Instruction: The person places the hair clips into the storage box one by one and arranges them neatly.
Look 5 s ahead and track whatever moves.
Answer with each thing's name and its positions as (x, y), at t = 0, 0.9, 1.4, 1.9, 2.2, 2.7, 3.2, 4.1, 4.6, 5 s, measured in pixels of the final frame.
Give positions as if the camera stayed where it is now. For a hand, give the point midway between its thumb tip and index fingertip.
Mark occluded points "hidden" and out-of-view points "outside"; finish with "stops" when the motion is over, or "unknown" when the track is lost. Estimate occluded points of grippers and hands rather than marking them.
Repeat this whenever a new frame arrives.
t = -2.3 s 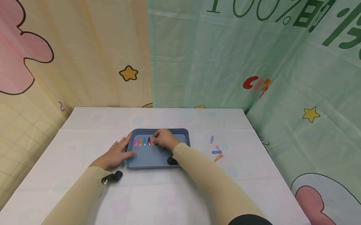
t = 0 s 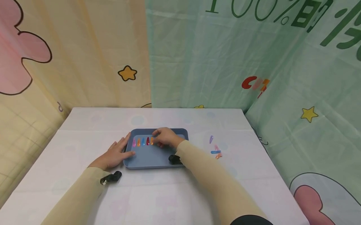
right hand: (150, 139) (190, 121) (210, 134) (216, 142) (217, 148) (217, 153) (217, 151) stops

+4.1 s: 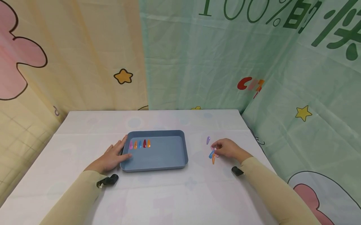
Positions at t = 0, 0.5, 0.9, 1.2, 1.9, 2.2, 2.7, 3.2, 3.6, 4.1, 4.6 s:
blue hair clip: (212, 154) (211, 155) (212, 154) (213, 152) (209, 149) (204, 141) (193, 135) (188, 135) (187, 135) (184, 135) (181, 135)
right hand: (213, 151) (210, 151) (211, 151) (212, 150) (209, 146) (205, 140) (194, 136) (187, 133) (186, 135) (181, 134) (178, 136)

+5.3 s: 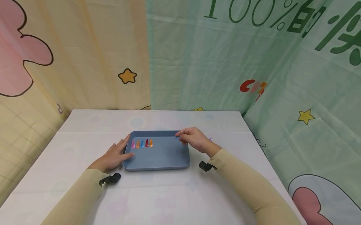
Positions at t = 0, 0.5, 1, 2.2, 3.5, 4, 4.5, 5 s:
blue hair clip: (179, 137) (176, 138) (169, 135) (156, 140) stops
right hand: (177, 137) (174, 137) (166, 136) (153, 140) (153, 142) stops

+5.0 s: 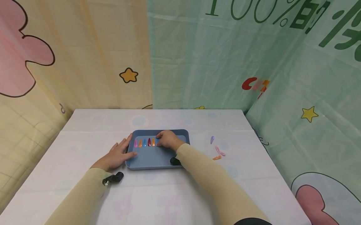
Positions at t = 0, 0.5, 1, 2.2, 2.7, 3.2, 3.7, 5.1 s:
right hand: (155, 142) (155, 143) (158, 135) (211, 132) (217, 141) (219, 149) stops

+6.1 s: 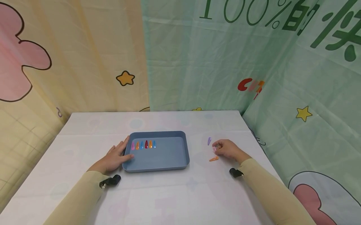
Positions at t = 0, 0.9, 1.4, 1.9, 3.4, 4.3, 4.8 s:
light pink hair clip: (215, 149) (213, 143) (208, 136) (199, 133) (181, 133) (172, 134) (164, 133)
right hand: (213, 151) (211, 144) (206, 136) (196, 133) (179, 132) (168, 132) (162, 132)

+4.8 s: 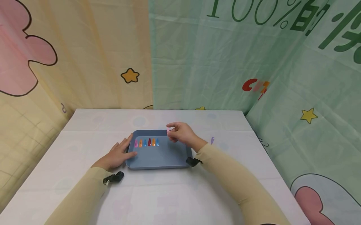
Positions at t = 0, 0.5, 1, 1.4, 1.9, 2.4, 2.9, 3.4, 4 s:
light pink hair clip: (168, 132) (163, 134) (162, 138) (162, 140) stops
right hand: (165, 131) (160, 134) (159, 138) (159, 139) (159, 141) stops

